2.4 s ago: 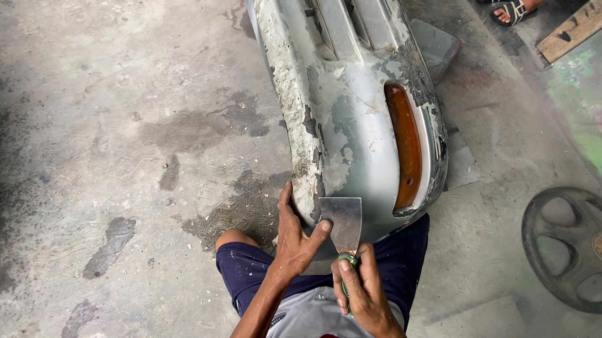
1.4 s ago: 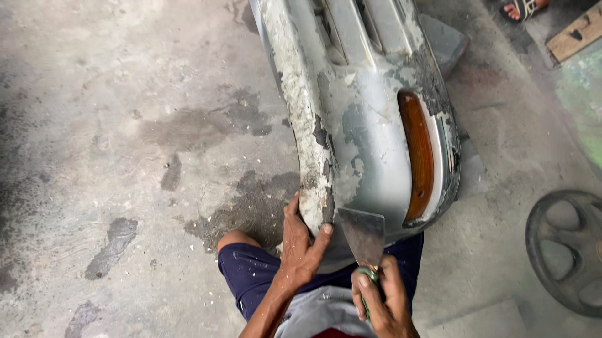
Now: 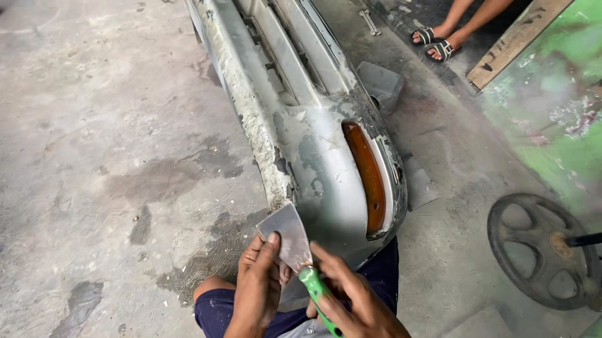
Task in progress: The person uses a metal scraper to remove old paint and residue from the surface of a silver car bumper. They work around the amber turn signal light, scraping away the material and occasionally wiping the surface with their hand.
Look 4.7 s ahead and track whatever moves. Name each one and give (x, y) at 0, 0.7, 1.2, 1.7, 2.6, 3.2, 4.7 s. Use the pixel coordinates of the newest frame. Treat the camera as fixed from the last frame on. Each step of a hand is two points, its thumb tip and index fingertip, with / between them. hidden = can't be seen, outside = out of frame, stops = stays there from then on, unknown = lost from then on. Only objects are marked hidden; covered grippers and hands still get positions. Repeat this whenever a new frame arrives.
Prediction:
metal scraper with green handle: (301, 264) (304, 247) (249, 177) (252, 176) (243, 159) (269, 226) (367, 252)
left hand: (280, 236)/(282, 243) (268, 232)/(259, 214) unknown
right hand: (319, 295)/(308, 250) outside/(287, 290) (220, 261)/(240, 227) (229, 268)/(246, 236) (218, 219)/(237, 204) (259, 321)/(266, 277) (448, 237)/(402, 250)

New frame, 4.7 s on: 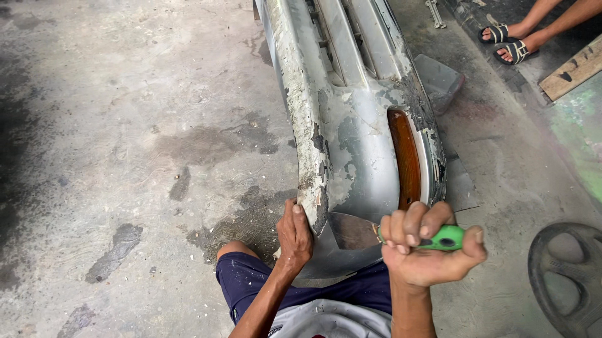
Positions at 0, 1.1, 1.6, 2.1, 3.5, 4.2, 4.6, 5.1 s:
metal scraper with green handle: (388, 234) (350, 223) (403, 237) (412, 228) (394, 227) (376, 228) (354, 213) (377, 196)
left hand: (293, 209)/(304, 208) (279, 217)/(297, 201) (285, 216)/(302, 209) (286, 217)/(302, 208) (278, 215)/(299, 207) stops
right hand: (480, 231)/(425, 238) (425, 227)/(383, 234) (516, 257)/(449, 250) (523, 254)/(452, 244) (500, 232)/(440, 240) (458, 229)/(411, 237) (447, 208)/(401, 213) (468, 174)/(423, 189)

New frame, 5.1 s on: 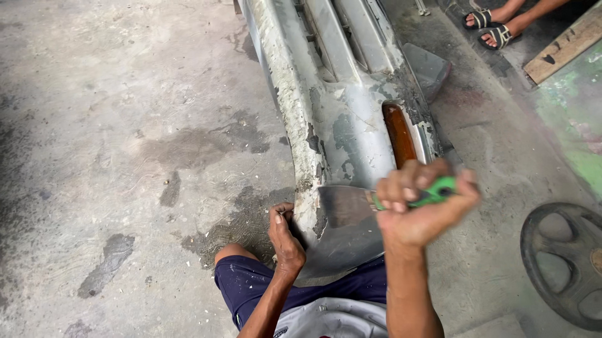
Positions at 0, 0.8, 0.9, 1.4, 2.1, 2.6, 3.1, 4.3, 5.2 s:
metal scraper with green handle: (378, 200) (397, 212) (417, 220) (485, 275) (480, 277) (490, 276) (496, 268) (435, 211) (291, 144)
left hand: (275, 216)/(293, 206) (295, 210)/(297, 207) (300, 210)/(293, 198) (309, 106)/(287, 79) (321, 211)/(310, 182) (319, 203)/(308, 162) (316, 200)/(305, 163) (318, 202)/(302, 184) (323, 255)/(289, 220)
right hand: (471, 174)/(425, 191) (494, 193)/(438, 208) (520, 206)/(464, 217) (601, 273)/(541, 273) (590, 274)/(535, 277) (599, 270)/(545, 274) outside/(560, 270) (546, 159)/(486, 195) (295, 78)/(287, 113)

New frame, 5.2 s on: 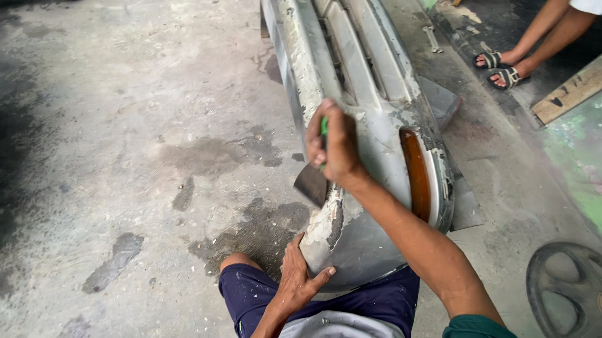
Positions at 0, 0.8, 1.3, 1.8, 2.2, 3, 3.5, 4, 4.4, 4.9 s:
metal scraper with green handle: (320, 160) (331, 142) (324, 155) (331, 146) (318, 167) (390, 148) (348, 168) (375, 142) (374, 148) (363, 165)
right hand: (330, 102)/(319, 132) (353, 84)/(326, 116) (342, 111)/(324, 136) (350, 108)/(327, 138) (337, 112)/(318, 141) (437, 77)/(404, 116) (358, 91)/(355, 126) (412, 57)/(394, 102) (411, 68)/(389, 107) (402, 81)/(376, 104)

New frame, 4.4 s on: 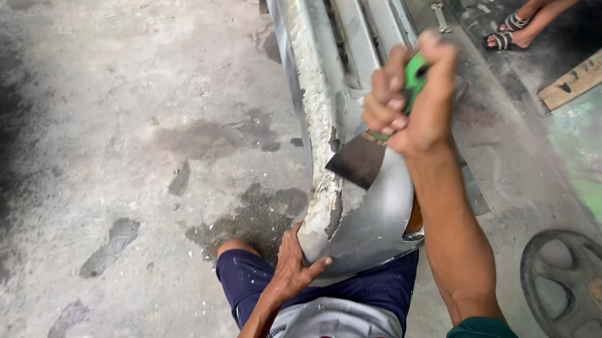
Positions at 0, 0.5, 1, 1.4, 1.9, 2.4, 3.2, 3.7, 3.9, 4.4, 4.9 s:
metal scraper with green handle: (374, 135) (363, 153) (362, 153) (368, 146) (386, 135) (392, 133) (390, 140) (363, 144) (384, 127) (390, 135) (406, 213)
right hand: (418, 46)/(392, 90) (407, 61)/(377, 86) (377, 67)/(371, 105) (385, 59)/(377, 102) (420, 37)/(400, 88) (427, 39)/(404, 88) (424, 39)/(401, 91) (366, 56)/(359, 95) (401, 35)/(387, 80) (420, 38)/(396, 86) (482, 176)/(437, 202)

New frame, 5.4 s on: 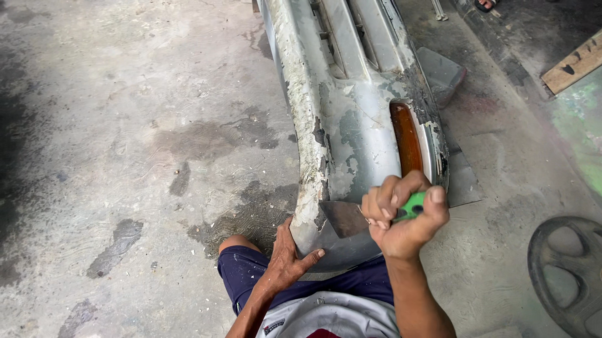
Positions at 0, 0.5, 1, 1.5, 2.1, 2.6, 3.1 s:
metal scraper with green handle: (371, 213) (383, 222) (376, 224) (402, 240) (490, 302) (445, 267) (413, 242)
left hand: (321, 254)/(293, 216) (321, 252)/(290, 215) (320, 254)/(291, 216) (318, 252)/(291, 217) (324, 219)/(300, 192) (320, 224)/(310, 199) (318, 218)/(290, 189)
right hand: (445, 188)/(402, 209) (435, 209)/(395, 226) (446, 220)/(407, 232) (502, 232)/(447, 246) (597, 301)/(542, 301) unknown

